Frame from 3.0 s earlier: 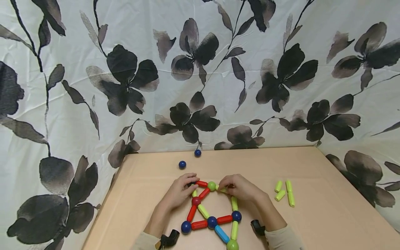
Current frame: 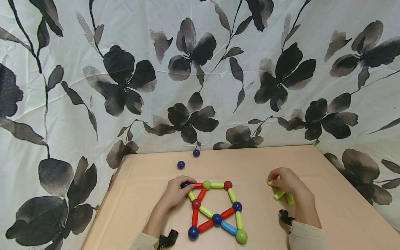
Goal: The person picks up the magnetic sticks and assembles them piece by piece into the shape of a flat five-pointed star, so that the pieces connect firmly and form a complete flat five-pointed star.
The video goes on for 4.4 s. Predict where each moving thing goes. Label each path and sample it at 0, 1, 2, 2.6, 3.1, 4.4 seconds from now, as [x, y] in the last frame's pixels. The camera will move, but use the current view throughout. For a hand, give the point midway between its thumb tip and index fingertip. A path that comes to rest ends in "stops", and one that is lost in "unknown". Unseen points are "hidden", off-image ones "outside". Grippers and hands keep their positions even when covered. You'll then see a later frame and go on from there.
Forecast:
lime green magnetic stick: [272, 183] [246, 171] [224, 174] stops
right hand: [270, 185] [244, 169] [221, 173] [220, 174] [231, 170] [273, 187]

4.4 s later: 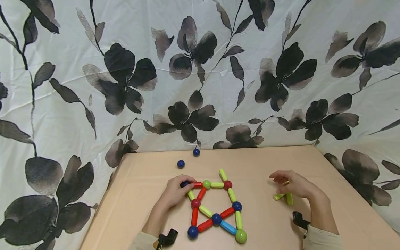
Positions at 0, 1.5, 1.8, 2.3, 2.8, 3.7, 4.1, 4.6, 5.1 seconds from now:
lime green magnetic stick: [279, 196] [267, 177] [259, 164] [236, 161] [216, 171] [211, 177] stops
right hand: [273, 187] [263, 175] [256, 163] [233, 159] [215, 169] [210, 173] [206, 164] [195, 154] [198, 157]

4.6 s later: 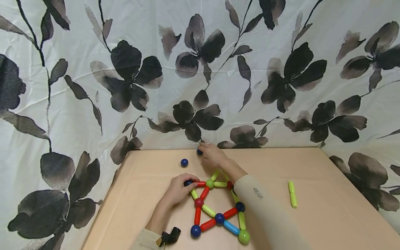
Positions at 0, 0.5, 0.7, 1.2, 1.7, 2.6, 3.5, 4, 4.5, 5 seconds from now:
magnetic stick-and-ball star frame: [217, 206] [217, 206] [217, 206] [217, 206] [217, 206] [217, 205] [218, 193] [220, 201] stops
lime green magnetic stick: [226, 175] [226, 175] [226, 175] [226, 175] [226, 175] [226, 175] [212, 169] [201, 182] stops
lime green magnetic stick: [215, 176] [215, 176] [215, 176] [215, 176] [215, 176] [215, 176] [203, 173] [196, 195] stops
dark blue magnetic ball: [199, 151] [203, 153] [206, 157] [220, 160] [219, 167] [219, 168] [203, 164] [195, 174] [186, 184] [186, 183]
right hand: [199, 153] [202, 157] [204, 160] [216, 163] [216, 170] [225, 185] [233, 184] [228, 184] [228, 181] [253, 171]

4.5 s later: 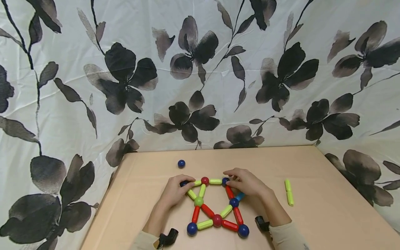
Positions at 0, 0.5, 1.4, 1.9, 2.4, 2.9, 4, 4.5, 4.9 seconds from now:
lime green magnetic stick: [288, 185] [287, 184] [285, 184] [270, 175] [269, 169] [250, 163] [219, 172] stops
lime green magnetic stick: [290, 198] [290, 198] [290, 199] [272, 188] [254, 191] stops
right hand: [225, 180] [249, 169] [281, 185] [267, 175] [265, 171] [246, 163] [216, 173] [218, 172] [232, 167]

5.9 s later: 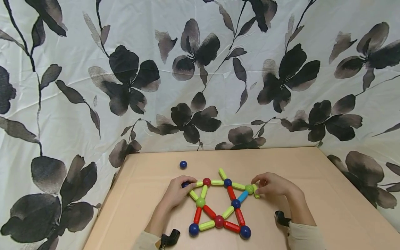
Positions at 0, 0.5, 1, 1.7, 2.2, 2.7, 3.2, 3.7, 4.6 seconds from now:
lime green magnetic stick: [256, 191] [258, 188] [259, 181] [253, 171] [232, 173] [214, 173] stops
right hand: [253, 190] [257, 190] [258, 184] [251, 173] [232, 175] [213, 174] stops

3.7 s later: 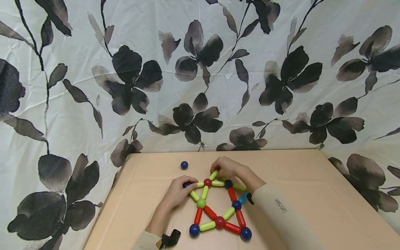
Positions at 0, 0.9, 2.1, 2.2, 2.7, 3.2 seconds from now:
dark blue magnetic ball: [184, 165] [184, 165] [195, 168] [197, 165] [217, 163] [217, 167]
right hand: [213, 177] [212, 177] [192, 170] [194, 168] [212, 168] [213, 172]

